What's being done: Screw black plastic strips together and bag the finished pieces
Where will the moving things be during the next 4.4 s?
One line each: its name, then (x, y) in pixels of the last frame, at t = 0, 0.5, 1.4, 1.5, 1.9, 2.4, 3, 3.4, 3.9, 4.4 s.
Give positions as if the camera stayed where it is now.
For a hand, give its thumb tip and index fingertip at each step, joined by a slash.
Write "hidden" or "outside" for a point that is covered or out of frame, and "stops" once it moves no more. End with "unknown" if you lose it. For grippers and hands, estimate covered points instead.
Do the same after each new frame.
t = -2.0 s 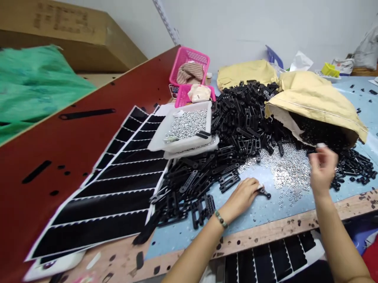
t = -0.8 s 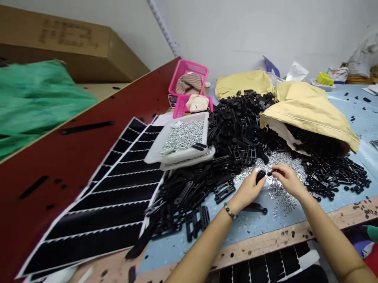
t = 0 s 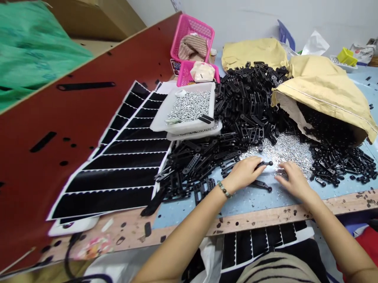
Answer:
black plastic strip: (263, 164) (267, 168) (262, 172) (264, 173) (263, 171) (260, 171) (261, 173) (259, 173) (259, 171) (260, 169)
right hand: (276, 175)/(275, 169) (273, 174)/(274, 168) (270, 176)/(269, 175) (269, 177)/(268, 176) (269, 174)/(267, 173) (267, 176)/(267, 175) (267, 176)/(268, 175) (267, 176)/(267, 176) (267, 174)/(269, 174) (269, 173)/(270, 173)

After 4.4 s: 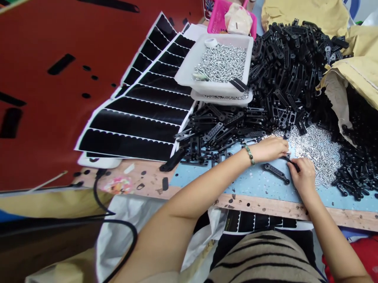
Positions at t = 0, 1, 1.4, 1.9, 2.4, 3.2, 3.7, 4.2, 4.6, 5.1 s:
black plastic strip: (288, 160) (286, 159) (283, 162) (285, 178) stops
black plastic strip: hidden hidden hidden (306, 141) (294, 140) (310, 157) (290, 147) (294, 165) (296, 165) (291, 168)
left hand: (286, 156)/(285, 157) (286, 154)/(287, 157) (282, 158)/(281, 161) (288, 159)/(288, 153) (286, 142)/(285, 143) (299, 159)/(299, 154) (284, 149)/(285, 148) (287, 163)/(291, 165) (290, 159)/(292, 162) (284, 164)/(286, 166)
right hand: (288, 163)/(289, 163) (288, 162)/(288, 163) (289, 163)/(289, 163) (297, 147)/(297, 142) (342, 131)/(341, 127) (304, 153)/(304, 150) (290, 167)/(293, 168) (294, 172)/(289, 168) (293, 169)/(290, 166) (298, 155)/(297, 150)

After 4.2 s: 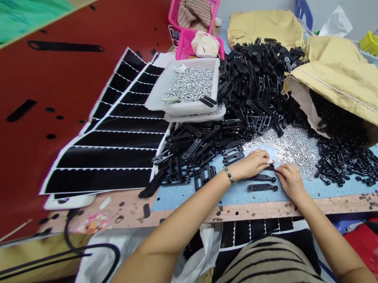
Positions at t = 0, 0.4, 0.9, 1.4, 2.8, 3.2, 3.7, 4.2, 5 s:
black plastic strip: (269, 167) (270, 166) (267, 170) (262, 178) stops
black plastic strip: hidden hidden hidden (272, 141) (274, 171) (265, 172) stops
black plastic strip: hidden hidden hidden hidden hidden (273, 129) (273, 139) (272, 144) (270, 154)
left hand: (270, 166)/(275, 168) (272, 162)/(275, 165) (267, 168)/(271, 170) (274, 136)/(275, 137) (272, 168)/(276, 170) (262, 170)/(266, 171) (280, 143)/(282, 140) (271, 140)/(273, 140) (272, 154)/(268, 158)
right hand: (278, 174)/(274, 171) (277, 171)/(274, 169) (278, 157)/(278, 153) (289, 142)/(286, 141) (279, 176)/(277, 177) (279, 139)/(275, 131) (292, 142)/(285, 146) (312, 126)/(312, 125) (278, 152)/(275, 150)

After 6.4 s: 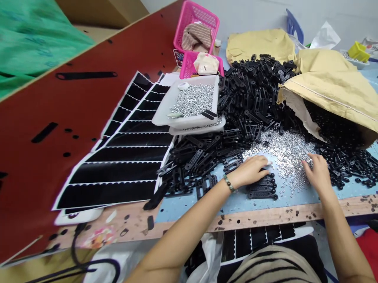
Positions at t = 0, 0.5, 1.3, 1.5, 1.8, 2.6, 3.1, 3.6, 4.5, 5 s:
black plastic strip: (268, 174) (265, 173) (259, 172) (258, 171) (264, 175) stops
left hand: (271, 169)/(274, 166) (298, 151)/(299, 153) (257, 164)/(252, 165) (256, 166)/(253, 167) (256, 171)/(259, 172) (269, 175)/(272, 171) (282, 146)/(286, 148) (266, 167)/(266, 165) (268, 189)/(270, 191) (266, 191)/(271, 193)
right hand: (299, 162)/(300, 155) (307, 158)/(305, 158) (269, 171)/(266, 174) (267, 173)/(267, 175) (283, 149)/(283, 145) (288, 163)/(288, 163) (283, 178)/(282, 178) (270, 186)/(268, 189) (283, 179)/(280, 178) (274, 194)/(271, 196)

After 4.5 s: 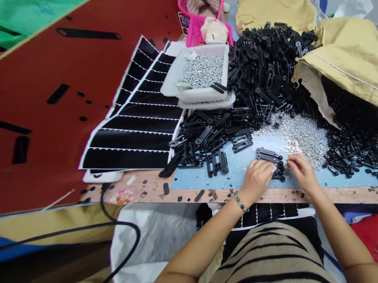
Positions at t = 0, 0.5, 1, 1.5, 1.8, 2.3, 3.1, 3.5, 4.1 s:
green electric screwdriver: outside outside outside outside outside outside (278, 150) (261, 155) (269, 154)
left hand: (274, 169)/(276, 172) (273, 171)/(276, 174) (272, 177)/(273, 155) (272, 177)/(273, 156) (271, 172)/(272, 152) (272, 173)/(274, 150) (273, 178)/(274, 154) stops
right hand: (290, 161)/(287, 160) (280, 175)/(276, 176) (280, 179)/(275, 180) (277, 174)/(278, 170) unknown

